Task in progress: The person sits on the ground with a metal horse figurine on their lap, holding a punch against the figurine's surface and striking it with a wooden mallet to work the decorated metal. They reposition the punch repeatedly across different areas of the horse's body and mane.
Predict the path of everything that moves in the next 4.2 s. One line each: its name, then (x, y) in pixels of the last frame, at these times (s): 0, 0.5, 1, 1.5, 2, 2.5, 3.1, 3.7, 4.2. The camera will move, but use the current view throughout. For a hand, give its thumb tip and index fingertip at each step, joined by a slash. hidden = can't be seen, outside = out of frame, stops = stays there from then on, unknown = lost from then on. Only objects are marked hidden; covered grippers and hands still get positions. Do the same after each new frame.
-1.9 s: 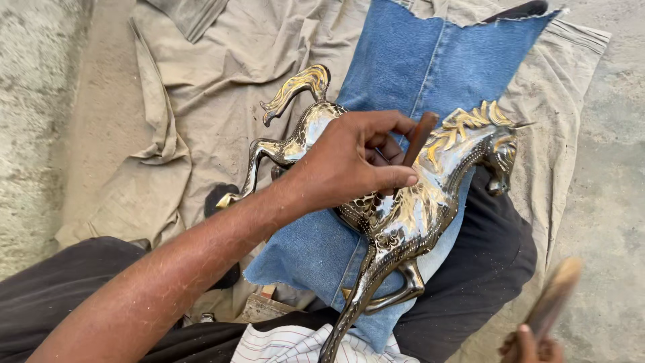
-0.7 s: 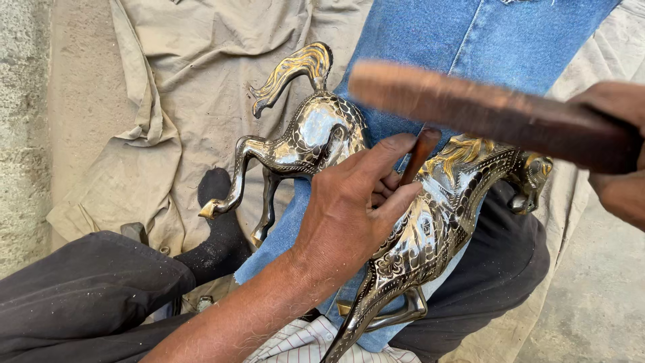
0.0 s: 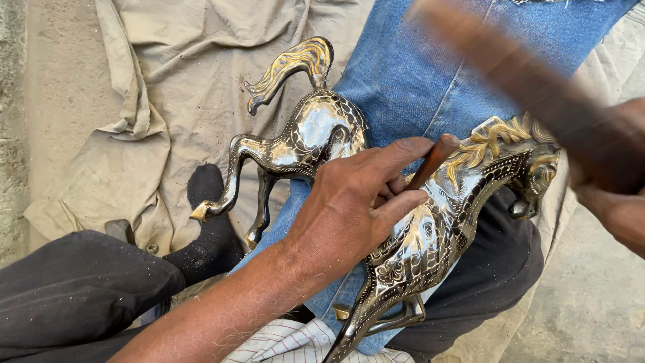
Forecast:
small brown metal punch: (428, 166) (438, 169) (447, 176) (453, 180) (457, 184) (461, 191) (400, 187) (405, 176) (412, 178)
dark wooden stick mallet: (534, 93) (626, 113) (567, 166) (630, 212) (627, 233) (583, 197) (520, 85) (549, 74) (581, 87)
left hand: (424, 202)/(430, 140) (429, 208)/(445, 144) (434, 213)/(459, 152) (439, 220)/(470, 153) (441, 221)/(478, 149) (443, 227)/(482, 163) (411, 211)/(393, 163) (412, 211)/(395, 155) (417, 214)/(406, 155)
right hand: (579, 185)/(583, 166) (585, 208)/(585, 190) (591, 233)/(596, 217) (586, 247)/(598, 243) (579, 251)/(592, 247) (574, 254)/(592, 264) (592, 165)/(598, 160) (584, 136)/(573, 119) (584, 151)/(571, 134)

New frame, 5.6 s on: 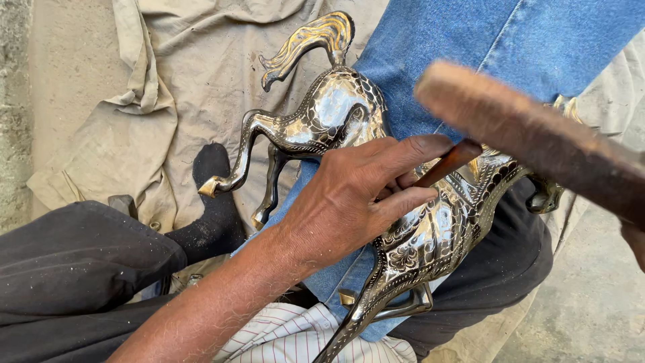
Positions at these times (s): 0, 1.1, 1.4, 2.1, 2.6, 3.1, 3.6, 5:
small brown metal punch: (444, 166) (497, 131) (489, 127) (502, 138) (510, 144) (507, 146) (498, 141) (488, 154)
dark wooden stick mallet: (549, 146) outside outside outside outside (614, 155) (639, 133) outside
left hand: (431, 201)/(449, 142) (477, 172)/(503, 108) (468, 165)/(501, 107) (481, 171)/(509, 126) (491, 172)/(527, 127) (474, 167)/(511, 139) (469, 168)/(490, 139) (471, 179)/(481, 147)
right hand: (599, 202)/(605, 205) (629, 230)/outside (631, 216)/(641, 217) outside (641, 241)/outside (625, 241)/outside (629, 235)/outside (610, 242)/(633, 220)

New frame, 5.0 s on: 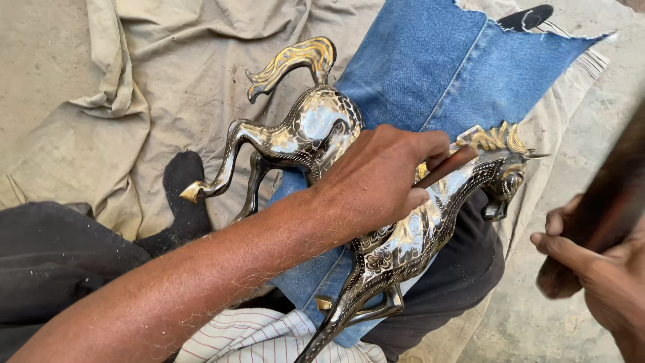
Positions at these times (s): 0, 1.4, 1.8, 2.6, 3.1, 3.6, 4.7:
small brown metal punch: (443, 169) (442, 184) (437, 185) (434, 202) (427, 202) (422, 202) (417, 215)
dark wooden stick mallet: (608, 197) (581, 181) (583, 229) (525, 207) (536, 203) (597, 205) (540, 208)
left hand: (430, 190)/(438, 164) (424, 203)/(435, 180) (425, 198)/(421, 186) (416, 221)/(428, 203) (435, 211)/(427, 200) (420, 216)/(415, 199) (404, 235)/(414, 210)
right hand: (542, 248)/(558, 229) (525, 254)/(537, 239) (524, 254)/(543, 238) (519, 261)/(534, 249) (530, 264)/(545, 246) (542, 253)/(558, 240) (562, 259)/(575, 263)

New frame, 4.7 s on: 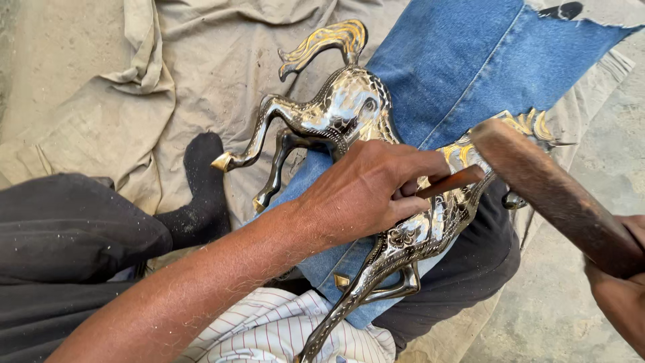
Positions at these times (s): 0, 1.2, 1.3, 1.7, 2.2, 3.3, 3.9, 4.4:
small brown metal punch: (448, 184) (440, 196) (440, 195) (434, 196) (428, 200) (408, 217) (312, 221) (357, 167)
dark wooden stick mallet: (559, 200) (626, 214) (616, 210) outside outside (572, 203) (548, 266) (534, 254)
left hand: (434, 203)/(446, 178) (428, 216)/(440, 189) (425, 216)/(442, 187) (417, 223)/(433, 187) (414, 218)/(432, 186) (406, 235)/(430, 209) (329, 251)/(321, 231) (371, 192)/(365, 162)
right hand: (580, 250)/(593, 254) (591, 257)/(599, 261) (588, 259)/(598, 264) (620, 256)/(610, 257) (626, 259)/(636, 264) (638, 263)/outside (474, 275)/(484, 277) (471, 263)/(479, 267)

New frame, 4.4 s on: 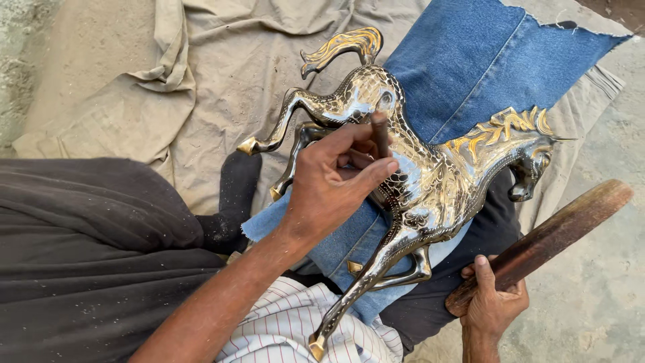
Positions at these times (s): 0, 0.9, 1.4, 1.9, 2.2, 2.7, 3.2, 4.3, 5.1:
small brown metal punch: (382, 143) (424, 153) (475, 130) (466, 114) (480, 133) (519, 179) (523, 200) (522, 201) (525, 196)
dark wooden stick mallet: (542, 245) (531, 241) (517, 236) (626, 238) (627, 188) (609, 286) (597, 318) (561, 268) (604, 279)
left hand: (394, 166)/(389, 139) (425, 178)/(432, 135) (472, 157)/(482, 122) (466, 143)/(467, 115) (473, 164)/(487, 126) (491, 203)/(527, 175) (483, 215)/(541, 199) (484, 212)/(532, 197) (486, 211)/(535, 189)
right hand: (480, 256)/(488, 260) (468, 255)/(477, 259) (461, 252)/(472, 254) (579, 232)/(595, 222) (543, 230)/(566, 218) (535, 286)/(564, 278) (529, 307)/(548, 303) (525, 306)/(540, 297) (530, 301)/(552, 287)

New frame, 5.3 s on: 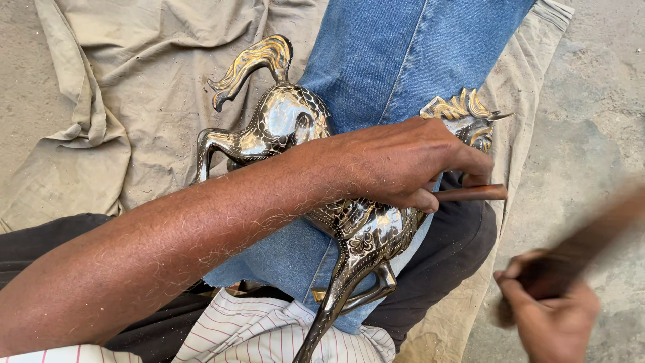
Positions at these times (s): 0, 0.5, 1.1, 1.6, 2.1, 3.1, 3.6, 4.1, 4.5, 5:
small brown metal punch: (468, 194) (468, 194) (468, 192) (465, 193) (458, 176) (463, 207) (405, 84) (400, 114) (397, 128) (432, 144)
dark wooden stick mallet: (574, 254) (580, 271) (588, 268) (591, 284) (582, 284) (581, 272) (482, 285) (466, 278) (459, 272) (558, 223)
left hand: (434, 212)/(471, 188) (438, 218)/(478, 189) (433, 215)/(482, 184) (430, 216)/(479, 186) (428, 205)/(465, 169) (419, 220)/(462, 198) (368, 168)/(396, 95) outside (390, 168)/(393, 124) (411, 178)/(444, 135)
right hand: (502, 272)/(519, 263) (512, 269)/(534, 257) (520, 271)/(544, 252) (530, 274)/(551, 265) (530, 274)/(557, 262) (531, 294)/(544, 291) (440, 287)/(452, 282) (427, 279)/(437, 276) (428, 282)/(435, 275) (498, 256)/(524, 236)

